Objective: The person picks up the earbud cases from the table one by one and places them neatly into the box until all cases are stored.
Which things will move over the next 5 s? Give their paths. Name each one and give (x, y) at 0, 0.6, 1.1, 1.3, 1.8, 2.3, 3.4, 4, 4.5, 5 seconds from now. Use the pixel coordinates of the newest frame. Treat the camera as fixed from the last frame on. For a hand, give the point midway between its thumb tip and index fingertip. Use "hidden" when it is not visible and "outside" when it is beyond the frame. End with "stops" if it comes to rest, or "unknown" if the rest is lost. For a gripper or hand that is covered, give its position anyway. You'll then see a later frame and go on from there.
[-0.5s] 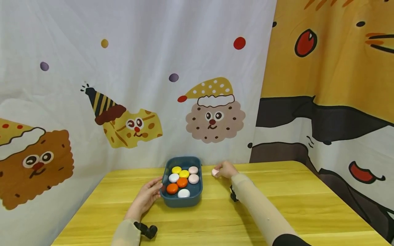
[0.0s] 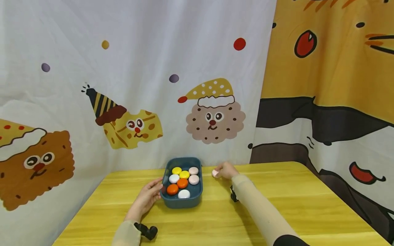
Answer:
pale pink earbud case: (215, 173) (216, 173) (218, 170) (218, 167) (216, 164) (218, 160) (211, 165) (206, 166) (204, 165) (198, 167)
right hand: (217, 175) (216, 175) (218, 172) (218, 170) (217, 166) (217, 162) (211, 167) (206, 168) (203, 166) (197, 169)

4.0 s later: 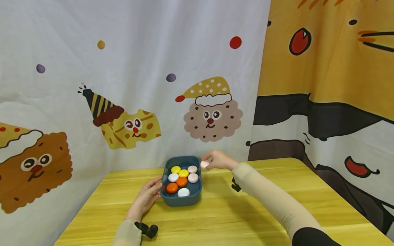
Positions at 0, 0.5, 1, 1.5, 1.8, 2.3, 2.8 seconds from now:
pale pink earbud case: (204, 164) (202, 163) (197, 165) (192, 170) (191, 175) (191, 180) (190, 186)
right hand: (204, 166) (202, 165) (196, 168) (192, 173) (191, 177) (191, 183) (191, 181)

